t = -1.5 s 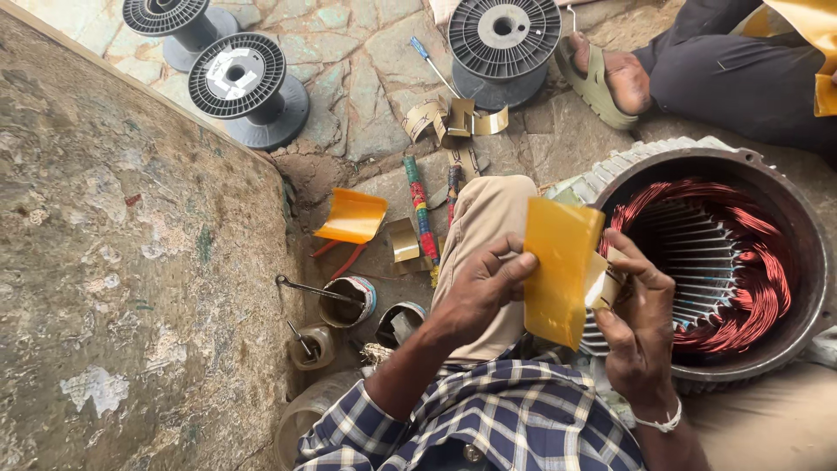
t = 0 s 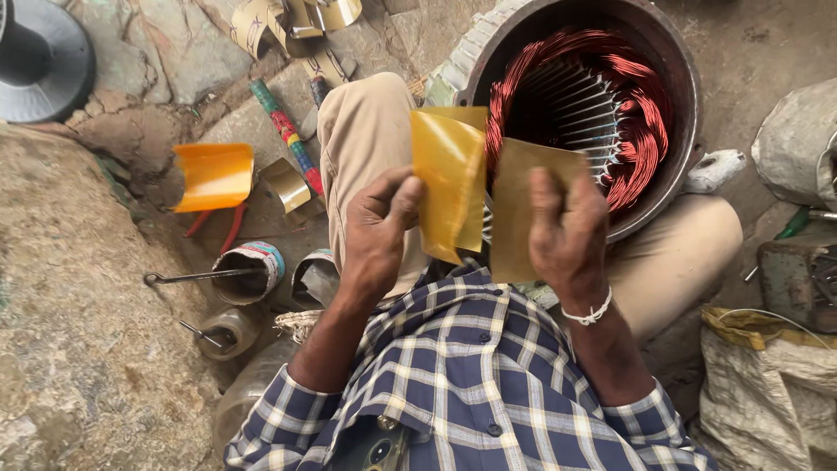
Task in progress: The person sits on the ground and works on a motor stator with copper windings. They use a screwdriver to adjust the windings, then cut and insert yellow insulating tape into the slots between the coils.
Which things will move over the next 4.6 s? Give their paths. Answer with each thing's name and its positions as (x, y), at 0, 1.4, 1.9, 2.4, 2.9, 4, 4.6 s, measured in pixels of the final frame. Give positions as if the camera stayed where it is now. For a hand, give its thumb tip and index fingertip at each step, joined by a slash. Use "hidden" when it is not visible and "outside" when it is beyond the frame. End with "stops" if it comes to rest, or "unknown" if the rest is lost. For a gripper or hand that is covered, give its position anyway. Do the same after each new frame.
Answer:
yellow insulating sheet: (449, 181) (487, 198) (527, 162) (471, 174) (472, 180) (532, 183) (702, 164)
left hand: (420, 186)/(436, 175) (474, 198)/(476, 199) (499, 224)/(503, 225) (485, 197)/(488, 202) (470, 204)/(479, 194) (547, 187)/(559, 179) (554, 125)/(555, 119)
right hand: (535, 171)/(534, 164) (525, 186)/(511, 144) (543, 152)/(539, 151) (502, 182)/(516, 168) (486, 182)/(474, 162) (564, 197)/(573, 177) (730, 170)/(734, 176)

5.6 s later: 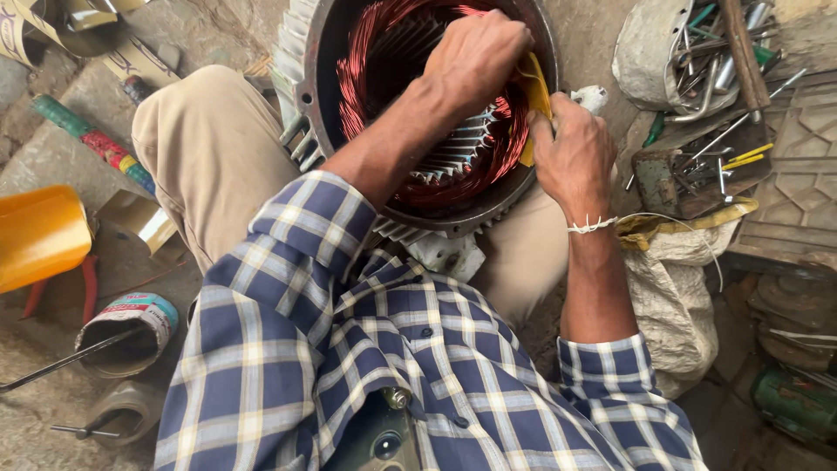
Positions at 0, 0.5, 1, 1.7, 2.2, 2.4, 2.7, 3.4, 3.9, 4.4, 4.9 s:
yellow insulating sheet: (534, 102) (531, 94) (514, 137) (515, 128) (513, 122) (521, 127) (508, 138) (512, 121) (515, 90) (535, 128) (535, 138)
left hand: (520, 55)/(519, 49) (513, 51)/(510, 50) (537, 71)/(532, 62) (542, 58)/(534, 60) (522, 63)/(522, 59) (530, 75)/(532, 70) (547, 89)/(544, 90) (531, 82)/(532, 77) (495, 83)/(504, 71) (543, 91)/(542, 81) (547, 108)/(553, 90)
right hand: (534, 112)/(550, 120) (533, 87)/(546, 85) (524, 97)/(538, 97) (520, 95)/(533, 97) (525, 89)/(539, 76) (536, 103)/(547, 100) (526, 121)/(533, 115) (541, 95)/(554, 95) (587, 56)/(582, 49) (544, 125)/(549, 114) (547, 142)/(549, 135)

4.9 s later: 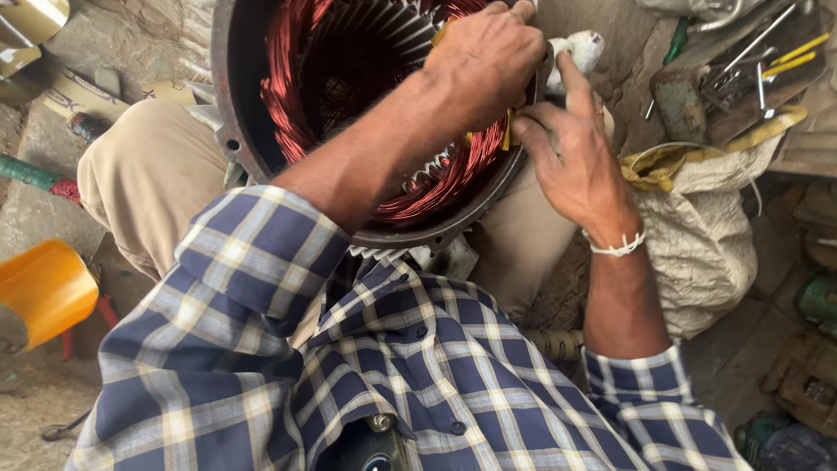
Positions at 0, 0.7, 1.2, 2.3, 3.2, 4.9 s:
yellow insulating sheet: (504, 128) (450, 26) hidden (463, 93) (463, 88) hidden
left hand: (512, 88)/(515, 65) (529, 87)/(526, 66) (503, 88)/(510, 72) (438, 45)/(438, 35) (406, 16)/(412, 12) unknown
right hand: (516, 133)/(519, 122) (507, 138)/(511, 117) (511, 129)/(512, 109) outside outside (561, 214)/(555, 214)

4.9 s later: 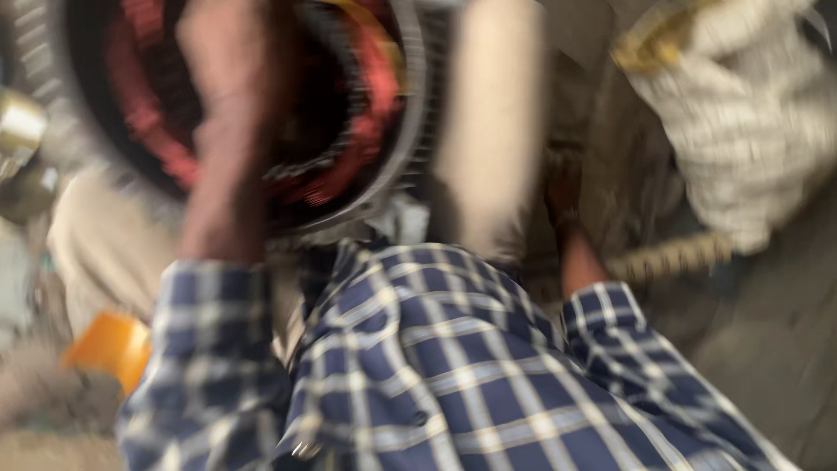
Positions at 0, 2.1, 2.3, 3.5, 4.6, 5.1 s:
yellow insulating sheet: hidden (330, 57) (321, 56) (293, 90) (312, 77) (312, 67)
red-handled scissors: hidden (593, 98) (599, 47) (361, 66) (320, 38) (272, 27)
right hand: (560, 156)/(556, 158) (574, 111)/(577, 101) (569, 86)/(576, 54) (432, 102)/(345, 53) (372, 46)/(312, 24) (278, 1)/outside

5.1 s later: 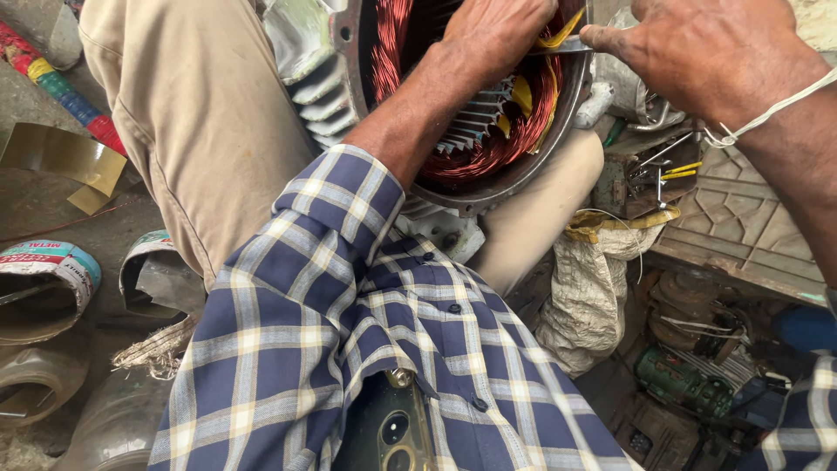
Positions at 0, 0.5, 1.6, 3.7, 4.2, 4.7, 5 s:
yellow insulating sheet: (536, 81) (539, 87) (545, 86) (547, 117) stops
red-handled scissors: (573, 43) (561, 44) (611, 34) (736, 29) (585, 225) hidden hidden
left hand: (534, 16)/(541, 9) (527, 24)/(539, 8) (521, 34)/(513, 43) outside outside unknown
right hand: (618, 45)/(601, 32) (578, 44)/(583, 30) (650, 62)/(634, 43) (728, 93)/(756, 86) (560, 220)/(588, 220) (510, 241)/(519, 240) (615, 198)/(615, 195)

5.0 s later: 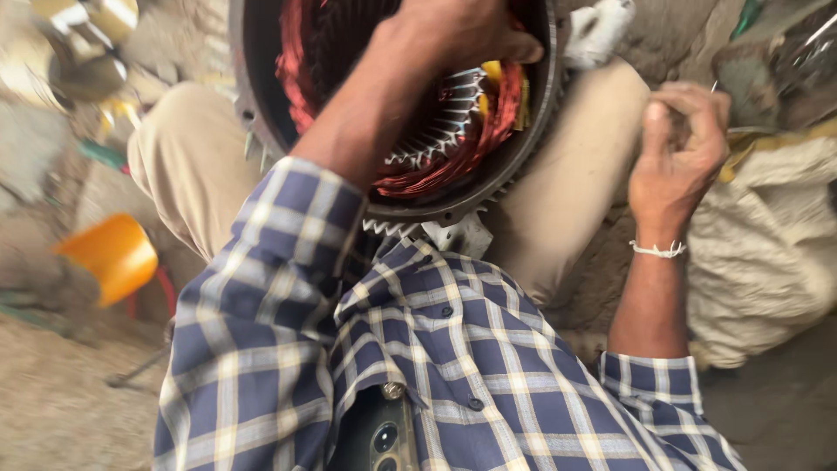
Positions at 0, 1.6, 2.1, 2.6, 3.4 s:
left hand: (530, 57)/(515, 20) (528, 23)/(516, 6) unknown
right hand: (644, 121)/(648, 116) outside (700, 29)/(720, 3) (635, 65)/(651, 49) (604, 177)/(590, 179)

